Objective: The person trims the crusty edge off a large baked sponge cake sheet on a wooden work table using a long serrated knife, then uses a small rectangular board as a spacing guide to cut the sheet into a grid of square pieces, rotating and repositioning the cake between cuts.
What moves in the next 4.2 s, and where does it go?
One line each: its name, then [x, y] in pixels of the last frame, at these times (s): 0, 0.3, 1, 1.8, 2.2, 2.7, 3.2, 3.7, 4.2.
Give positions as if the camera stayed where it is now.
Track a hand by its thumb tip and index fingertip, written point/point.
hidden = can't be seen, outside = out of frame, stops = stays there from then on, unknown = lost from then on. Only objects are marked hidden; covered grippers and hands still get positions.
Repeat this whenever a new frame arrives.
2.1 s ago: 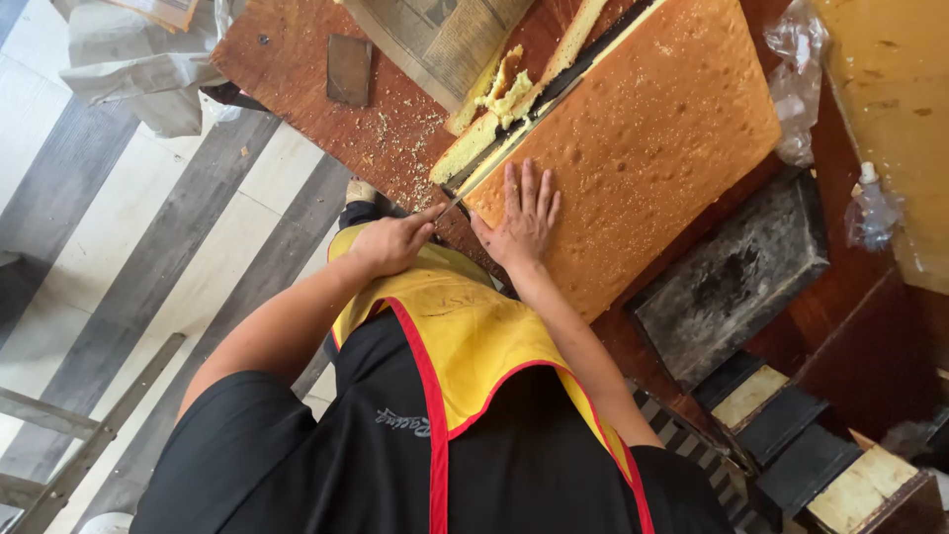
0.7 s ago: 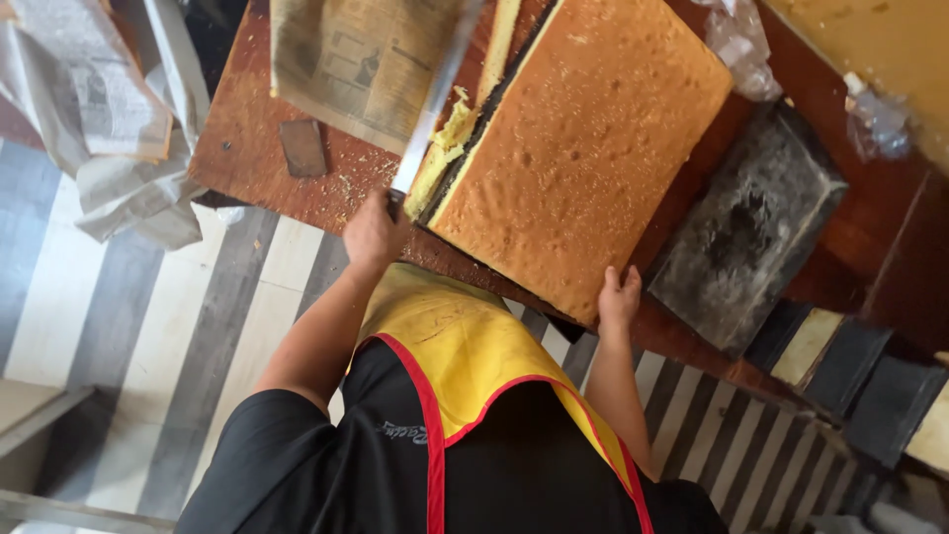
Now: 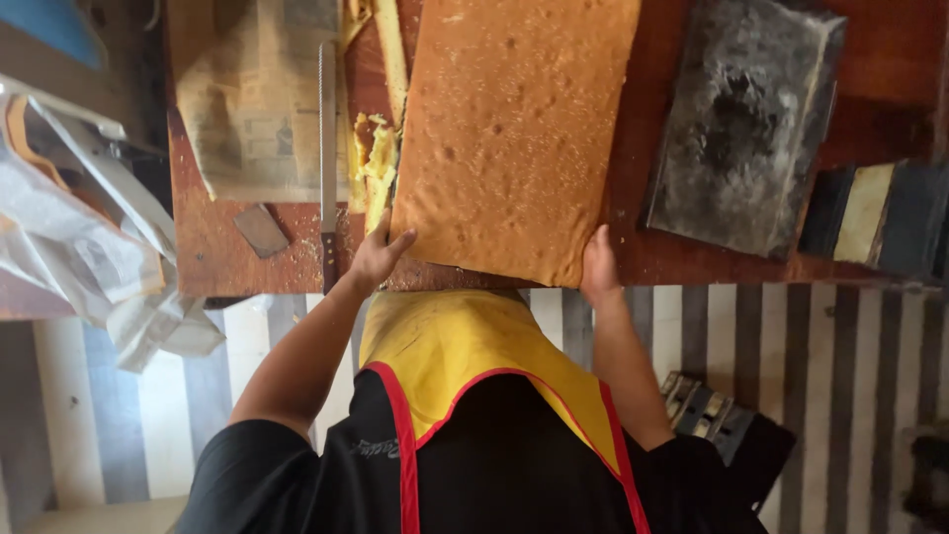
large golden sponge cake sheet: [512, 131] [485, 112] [483, 108] [457, 123] [464, 130] [477, 140] [526, 151] [566, 131] [562, 118]
flat black cake tray: [396, 163] [453, 150] [569, 125] [551, 180] [515, 175] [467, 169] [413, 162] [455, 160] [454, 150]
worn gray metal baking pan: [744, 126] [744, 126] [744, 126] [682, 156] [721, 117] [767, 70] [811, 25] stops
crumbly yellow cake trimmings: [377, 160] [377, 160] [377, 160] [377, 160] [377, 160] [377, 160] [392, 131] [409, 144] [406, 140]
left hand: [415, 232]/[385, 209] [381, 217]/[381, 214] [379, 205]/[378, 200] [368, 222]/[370, 217] [369, 208]/[380, 204] [365, 204]/[378, 208] [360, 164]/[369, 188] [356, 169]/[373, 196] [397, 170]/[406, 184]
right hand: [616, 227]/[582, 217] [624, 220]/[609, 211] [592, 180]/[572, 181] [660, 156]/[689, 153] [644, 234]/[626, 251] [631, 244]/[613, 239] [619, 237]/[600, 225] [646, 225]/[619, 217] [648, 222]/[622, 220]

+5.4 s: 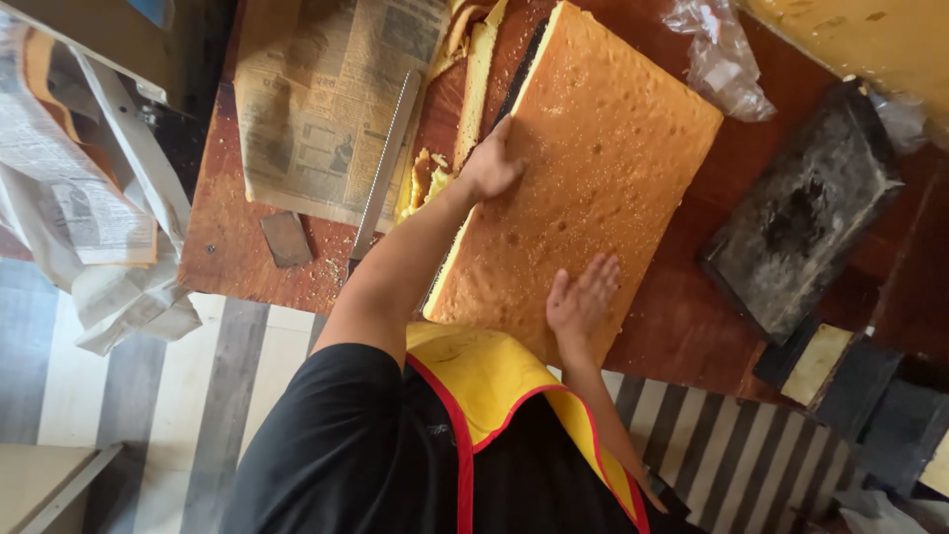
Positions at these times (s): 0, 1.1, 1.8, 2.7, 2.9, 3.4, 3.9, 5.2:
large golden sponge cake sheet: [575, 193] [546, 182] [546, 182] [546, 182] [546, 182] [546, 182] [546, 182] [567, 192]
long serrated knife: [384, 175] [439, 143] [502, 78] [503, 74] [504, 71] [506, 72] [499, 74] [383, 159]
flat black cake tray: [517, 82] [474, 56] [474, 56] [474, 56] [474, 56] [474, 56] [474, 56] [473, 174]
left hand: [523, 162]/[505, 113] [428, 195]/[425, 176] [477, 137]/[477, 127] [480, 125]/[482, 118] [483, 116]/[484, 109] [485, 114]/[488, 110] [478, 125]/[481, 121] [398, 249]/[387, 224]
right hand: [566, 268]/[608, 253] [510, 107]/[534, 73] [528, 58]/[545, 22] [524, 56]/[540, 23] [519, 54]/[535, 21] [518, 56]/[534, 21] [519, 55]/[535, 25] [617, 321]/[593, 320]

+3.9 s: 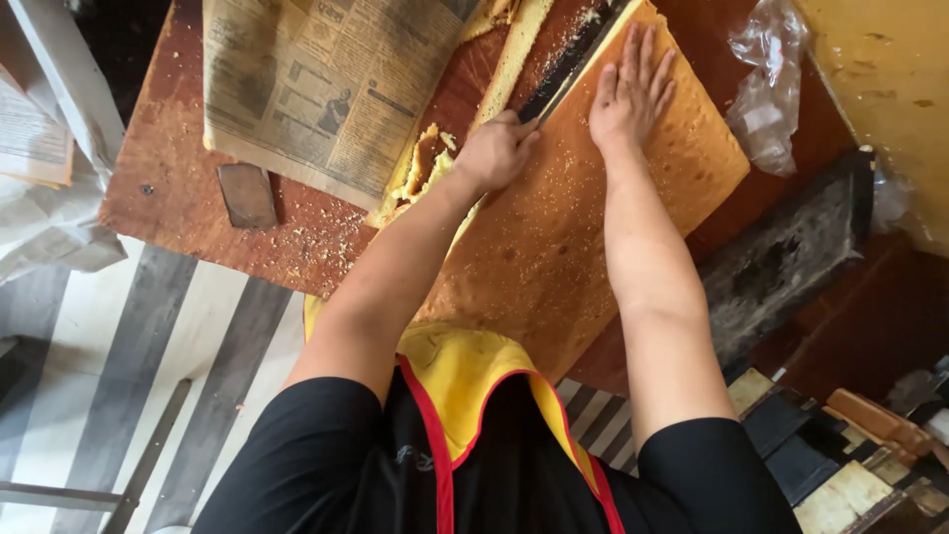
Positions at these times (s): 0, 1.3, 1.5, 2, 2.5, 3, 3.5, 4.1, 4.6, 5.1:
large golden sponge cake sheet: [578, 200] [587, 207] [588, 221] [580, 214] [567, 201] [562, 206] [582, 227] [580, 227] [586, 227] [592, 220]
long serrated knife: [575, 71] [403, 137] [385, 131] [385, 131] [385, 131] [385, 131] [385, 131] [385, 131] [413, 132] [427, 137]
flat black cake tray: [564, 67] [504, 183] [510, 197] [524, 172] hidden hidden hidden [499, 334] [509, 333] [483, 301]
left hand: [535, 138]/[536, 126] [401, 263]/[394, 231] [451, 288]/[436, 267] [471, 278]/[455, 261] [476, 197]/[441, 190] [534, 82]/[526, 70] [452, 288]/[447, 284] [439, 274]/[432, 258] [414, 257]/[407, 230] [381, 273]/[363, 243]
right hand: [610, 60]/[642, 26] [598, 361]/[571, 345] [592, 354]/[566, 340] [547, 343]/[528, 344] [499, 333]/[478, 329] [448, 313]/[440, 291] [619, 338]/[614, 333] [638, 347]/[626, 340] [632, 375]/[621, 373] [587, 273]/[629, 267]

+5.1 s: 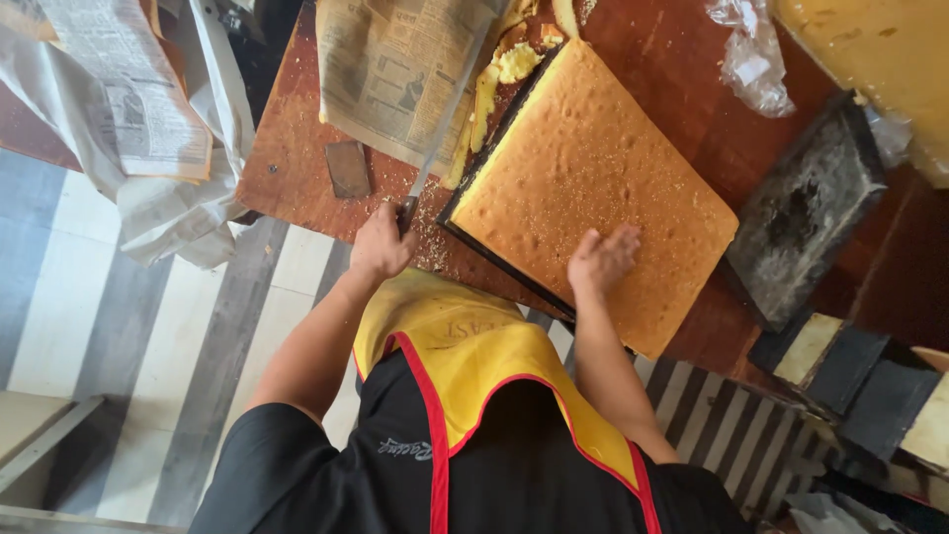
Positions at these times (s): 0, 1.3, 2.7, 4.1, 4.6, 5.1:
large golden sponge cake sheet: [593, 196] [581, 179] stops
long serrated knife: [442, 126] [513, 111] [499, 120] [490, 147] [487, 142] [479, 153]
flat black cake tray: [504, 267] [493, 133] stops
left hand: [410, 233]/[393, 211] [459, 203]/[469, 166] [451, 205]/[456, 169] [443, 231]/[441, 196] [432, 233]/[429, 199] [433, 229]/[430, 195]
right hand: [595, 225]/[633, 221] [554, 84]/[571, 47] [485, 223]/[514, 177] [472, 219]/[493, 172] stops

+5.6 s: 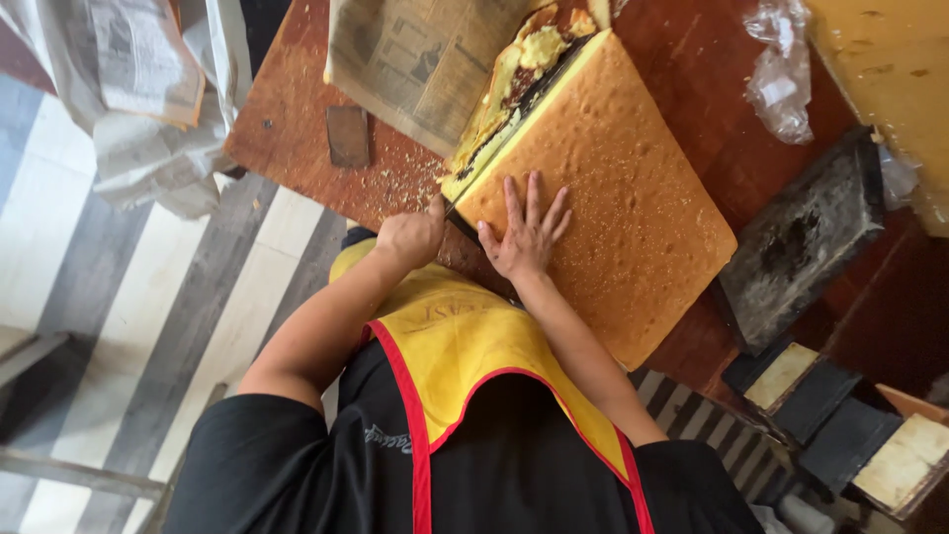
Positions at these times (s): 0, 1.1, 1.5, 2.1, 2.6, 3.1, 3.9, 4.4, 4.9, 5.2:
large golden sponge cake sheet: [601, 196] [567, 200] [579, 225] [622, 269] [622, 227] [612, 212] [640, 223] stops
long serrated knife: [497, 156] [467, 48] [502, 69] [571, 43] [537, 104] [541, 147] [640, 135] [655, 128] [656, 117] [633, 131]
flat black cake tray: [463, 225] [505, 276] [515, 274] [533, 271] [560, 153] [563, 134] [615, 125] stops
left hand: [430, 227]/[432, 194] [427, 173]/[433, 163] [449, 184]/[461, 171] [546, 152]/[544, 143] [489, 200]/[497, 190] [493, 230]/[501, 224] [579, 204]/[590, 157] [597, 182]/[606, 148] [594, 168]/[603, 138] [567, 181]/[577, 156]
right hand: [480, 223]/[509, 177] [592, 352]/[574, 333] [568, 362]/[562, 356] [530, 406]/[522, 388] [470, 297]/[475, 271] [598, 302]/[579, 308] [574, 275]/[609, 272] [557, 266]/[599, 254] stops

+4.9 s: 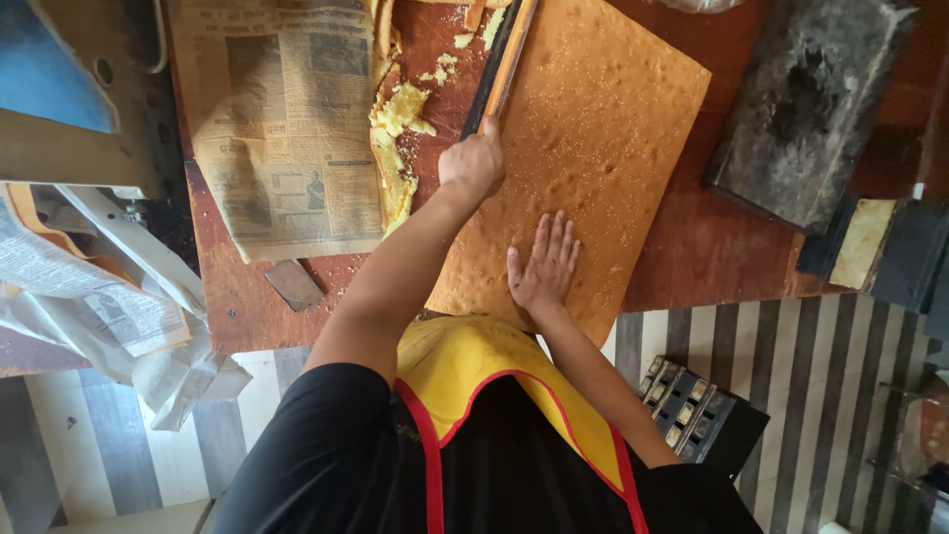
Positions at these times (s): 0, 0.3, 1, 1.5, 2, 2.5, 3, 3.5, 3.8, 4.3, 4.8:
long serrated knife: [510, 67] [502, 92] [499, 91] [497, 91] [500, 82] [499, 88] [488, 105] [486, 119] [476, 148] [469, 160] [456, 176]
left hand: [486, 151]/[483, 117] [472, 176]/[473, 146] [467, 194]/[464, 162] [472, 196]/[468, 157] [476, 181]/[476, 155] [477, 181]/[474, 151] [474, 200]/[466, 174] [478, 209]/[463, 175] [470, 241]/[453, 204] [461, 244]/[448, 213] [444, 261]/[438, 229]
right hand: [513, 249]/[549, 214] [511, 249]/[548, 214] [513, 247]/[549, 212] [514, 248]/[551, 213] [515, 250]/[522, 216] [500, 255]/[522, 212] [488, 253]/[499, 213] [477, 248]/[489, 206] [478, 248]/[487, 205] [475, 244]/[486, 201] [473, 241]/[482, 197]

